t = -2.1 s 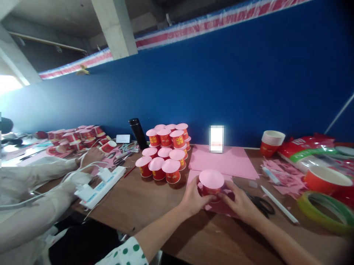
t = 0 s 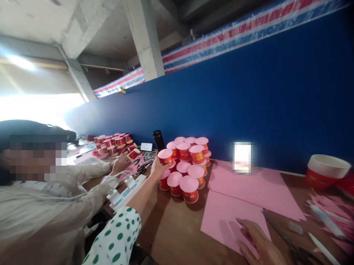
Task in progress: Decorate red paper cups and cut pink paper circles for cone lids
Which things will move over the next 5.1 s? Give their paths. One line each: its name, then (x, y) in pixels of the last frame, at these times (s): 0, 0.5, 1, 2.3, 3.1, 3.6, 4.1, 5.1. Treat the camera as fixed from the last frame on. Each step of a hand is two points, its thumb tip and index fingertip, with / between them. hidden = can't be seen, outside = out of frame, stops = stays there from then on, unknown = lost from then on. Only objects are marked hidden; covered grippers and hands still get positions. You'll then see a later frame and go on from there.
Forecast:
left hand: (171, 163)/(162, 156) (164, 165)/(155, 159) (214, 210)/(211, 192) (248, 220)/(248, 211) (250, 228)/(253, 214) (250, 228)/(253, 214) (259, 246)/(263, 251) (260, 246)/(260, 253)
right hand: (242, 239)/(237, 223) (242, 238)/(237, 222) (244, 239)/(236, 219) (255, 239)/(243, 226) (333, 170)/(327, 157) unknown

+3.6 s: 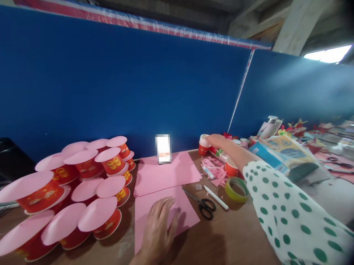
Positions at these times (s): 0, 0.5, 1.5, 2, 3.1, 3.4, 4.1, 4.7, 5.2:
open red paper cup: hidden hidden (207, 136) (195, 158) (200, 157) stops
yellow-green tape roll: (237, 190) (237, 190) (237, 190) (237, 190) (237, 190) (237, 190) (236, 188) (241, 198) (245, 199)
pink paper sheet: (165, 215) (165, 215) (165, 215) (165, 215) (160, 225) (163, 227) (164, 229) (158, 236) (169, 231)
left hand: (175, 216)/(175, 201) (182, 229)/(185, 229) (183, 227)/(184, 232) (185, 226)/(185, 233) outside/(194, 252) outside/(178, 255) outside/(172, 257) outside outside

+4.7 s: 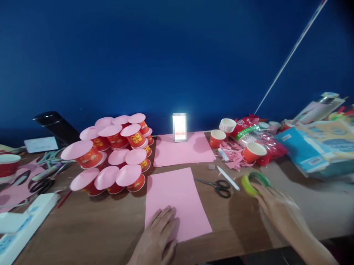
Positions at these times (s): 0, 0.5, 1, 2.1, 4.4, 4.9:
yellow-green tape roll: (256, 183) (260, 184) (260, 184) (234, 177) hidden hidden
pink paper sheet: (175, 202) (194, 200) stops
white pen: (228, 177) (224, 173) (229, 166) hidden (232, 171) (232, 171)
black-handled scissors: (217, 186) (215, 181) (223, 173) hidden (229, 179) (229, 179)
left hand: (170, 239)/(180, 219) (172, 236)/(181, 219) (179, 233)/(189, 218) (174, 241)/(181, 223) unknown
right hand: (258, 193)/(252, 183) (218, 186)/(215, 183) (225, 178)/(223, 172) (240, 189)/(237, 182) unknown

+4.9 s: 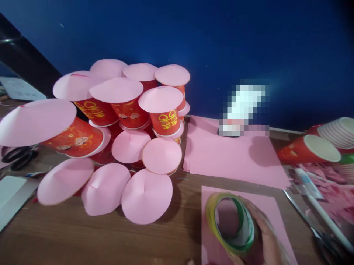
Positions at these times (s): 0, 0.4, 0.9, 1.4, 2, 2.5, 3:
yellow-green tape roll: hidden (231, 223) (239, 230) (244, 241) (241, 242) (240, 234) (241, 232)

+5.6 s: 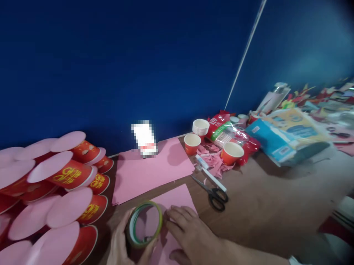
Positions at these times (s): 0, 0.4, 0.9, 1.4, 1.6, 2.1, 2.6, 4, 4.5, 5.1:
yellow-green tape roll: (145, 225) (145, 226) (145, 228) (143, 233) (142, 235) (145, 225) (143, 228) (149, 227) stops
white pen: (213, 179) (213, 178) (212, 176) (210, 179) (184, 189) (159, 195) (161, 197) (123, 212) (123, 218) (125, 220)
left hand: (150, 234)/(128, 212) (151, 236)/(129, 212) (151, 238)/(129, 213) (150, 242)/(129, 218) (150, 243)/(127, 220) (152, 241)/(142, 235) (151, 246)/(145, 245) (157, 240)/(149, 252) stops
right hand: (169, 261)/(163, 222) (206, 198)/(200, 188) (219, 185)/(217, 182) (216, 193)/(209, 190) (193, 209)/(183, 207) (157, 215)/(151, 205) (158, 214)/(151, 208) (97, 222)/(111, 228) (97, 234)/(112, 235) (100, 236)/(114, 235)

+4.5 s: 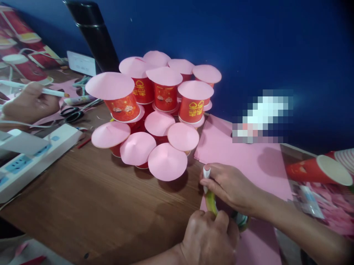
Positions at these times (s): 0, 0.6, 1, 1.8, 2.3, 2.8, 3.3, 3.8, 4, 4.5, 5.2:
yellow-green tape roll: (227, 211) (227, 209) (228, 209) (228, 206) (227, 204) (228, 204) (230, 203) (232, 205) (233, 207) (237, 212) (239, 237)
white pen: (206, 177) (205, 179) (208, 176) (232, 169) (251, 180) (267, 196) (281, 225) (287, 259) outside outside (202, 253)
left hand: (232, 227)/(227, 232) (232, 228)/(227, 232) (234, 230)/(227, 231) (231, 232)/(226, 232) (229, 227)/(226, 229) (232, 228)/(224, 225) (236, 230)/(223, 222) (239, 233)/(224, 222) (241, 234)/(225, 223) (247, 240)/(227, 229) (245, 254)/(239, 246)
right hand: (201, 177)/(204, 187) (199, 180)/(203, 187) (203, 174)/(207, 183) (230, 164)/(228, 172) (253, 177)/(243, 184) (270, 196)/(259, 201) (282, 225)/(268, 218) (287, 261)/(271, 248) outside/(268, 255) outside outside/(198, 254)

